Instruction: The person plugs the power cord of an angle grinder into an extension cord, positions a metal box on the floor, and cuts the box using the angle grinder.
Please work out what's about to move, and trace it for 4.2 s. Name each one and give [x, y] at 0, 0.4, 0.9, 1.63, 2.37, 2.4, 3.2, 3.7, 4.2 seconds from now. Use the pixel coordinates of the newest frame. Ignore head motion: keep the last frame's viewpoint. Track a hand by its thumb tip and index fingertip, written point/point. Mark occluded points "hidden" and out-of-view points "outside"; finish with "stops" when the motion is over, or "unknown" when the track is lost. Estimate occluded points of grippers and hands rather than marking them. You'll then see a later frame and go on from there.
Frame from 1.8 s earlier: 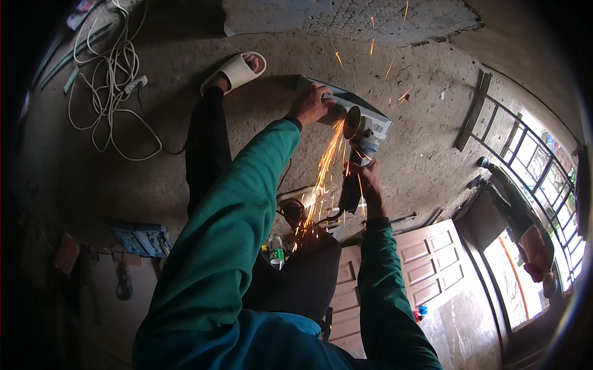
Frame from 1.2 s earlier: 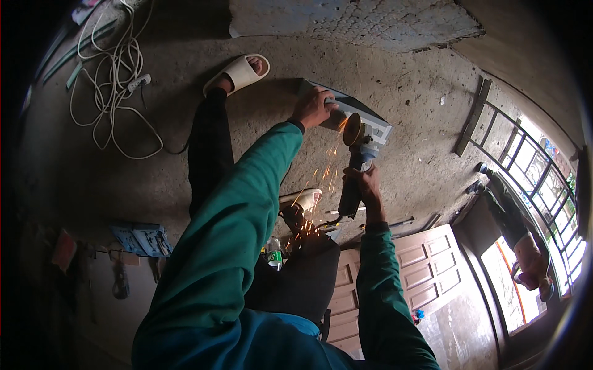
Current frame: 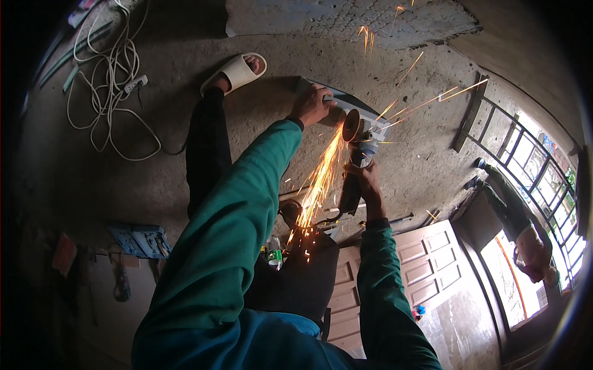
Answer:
blue angle grinder: [359, 157] [358, 162] [348, 190] [324, 193] [354, 161] [354, 162] [355, 158] stops
grey metal box: [346, 108] [344, 112] [344, 112] [332, 108] [342, 108] [341, 109] [342, 111] [341, 109] [339, 106]
left hand: [334, 102]/[329, 93] [331, 104]/[327, 95] [321, 99]/[317, 89] [311, 91]/[304, 82] [324, 103]/[320, 94] stops
right hand: [349, 166]/[352, 162] [347, 173]/[352, 167] [335, 196]/[339, 194] [313, 196]/[319, 190] [341, 172]/[348, 165] [342, 171]/[349, 164] [343, 167]/[348, 161] stops

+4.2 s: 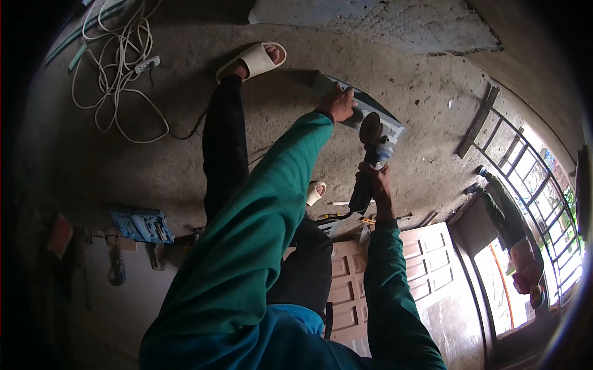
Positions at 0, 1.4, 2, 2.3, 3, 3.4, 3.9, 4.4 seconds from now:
blue angle grinder: [372, 158] [376, 161] [376, 163] [376, 161] [378, 162] [378, 176] [365, 193] [356, 186]
grey metal box: [361, 107] [365, 110] [365, 109] [368, 112] [367, 111] [366, 115] [359, 129] [351, 125]
left hand: [352, 104]/[347, 94] [358, 108]/[352, 98] [356, 106]/[351, 95] [359, 108]/[355, 97] [358, 108]/[353, 95] [359, 107]/[353, 96] [330, 137]/[320, 137] [327, 142]/[317, 133]
right hand: [363, 166]/[367, 163] [365, 167]/[368, 165] [366, 169]/[370, 166] [367, 168]/[371, 165] [370, 167]/[370, 162] [368, 182]/[368, 182] [358, 195]/[355, 195] [345, 185]/[346, 184]

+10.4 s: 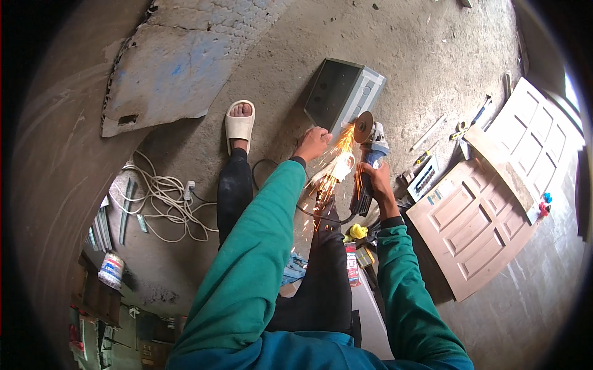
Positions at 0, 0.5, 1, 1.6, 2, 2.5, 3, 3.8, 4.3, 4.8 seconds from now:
blue angle grinder: [372, 157] [371, 160] [372, 161] [370, 182] [373, 199] [383, 204] [376, 201] [370, 192] [371, 189] [383, 180]
grey metal box: [344, 100] [344, 101] [342, 101] [344, 104] [330, 100] [368, 102] [334, 123] [337, 120] [326, 115] [327, 107]
left hand: [330, 135]/[326, 133] [331, 137]/[325, 135] [328, 135]/[322, 131] [323, 116]/[322, 108] [310, 146]/[313, 129] [358, 131]/[350, 118] [351, 114]/[325, 121] [362, 123]/[341, 114] [350, 136]/[355, 111] [332, 125]/[362, 111]
right hand: [359, 165]/[363, 163] [359, 166]/[362, 163] [361, 167]/[363, 164] [360, 186]/[362, 182] [365, 203]/[364, 197] [377, 208]/[374, 203] [371, 205]/[367, 197] [366, 195]/[363, 192] [364, 189]/[362, 187] [376, 187]/[378, 179]

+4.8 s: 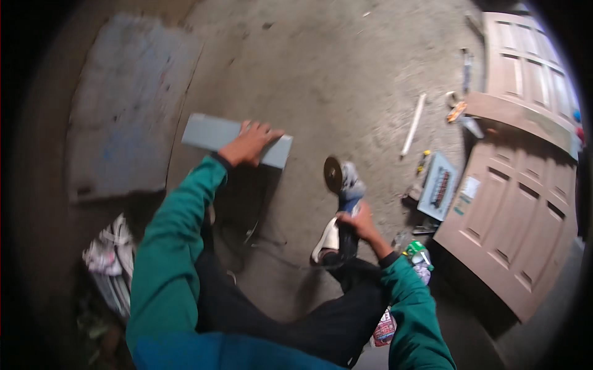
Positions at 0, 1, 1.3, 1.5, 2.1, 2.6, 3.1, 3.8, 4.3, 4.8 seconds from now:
blue angle grinder: [349, 203] [315, 191] [314, 201] [323, 197] [338, 201] [338, 203] [321, 203] [308, 190] stops
grey metal box: [238, 143] [246, 170] [243, 168] [242, 178] [242, 178] [242, 178] [241, 168] [239, 160] [238, 154] [236, 153]
black power cord: [259, 242] [259, 242] [259, 242] [259, 242] [280, 223] [269, 228] [309, 259] stops
left hand: [254, 160]/[280, 131] [236, 172]/[260, 154] [235, 171]/[260, 153] [241, 182]/[226, 177] [277, 199]/[270, 199] [261, 217]/[257, 210] [257, 170]/[239, 154] unknown
right hand: [339, 216]/[345, 205] [315, 204]/[313, 188] [314, 213]/[311, 200] [322, 209]/[321, 197] [332, 210]/[334, 202] [333, 212]/[333, 203] [318, 215]/[319, 203] [306, 201]/[305, 188] stops

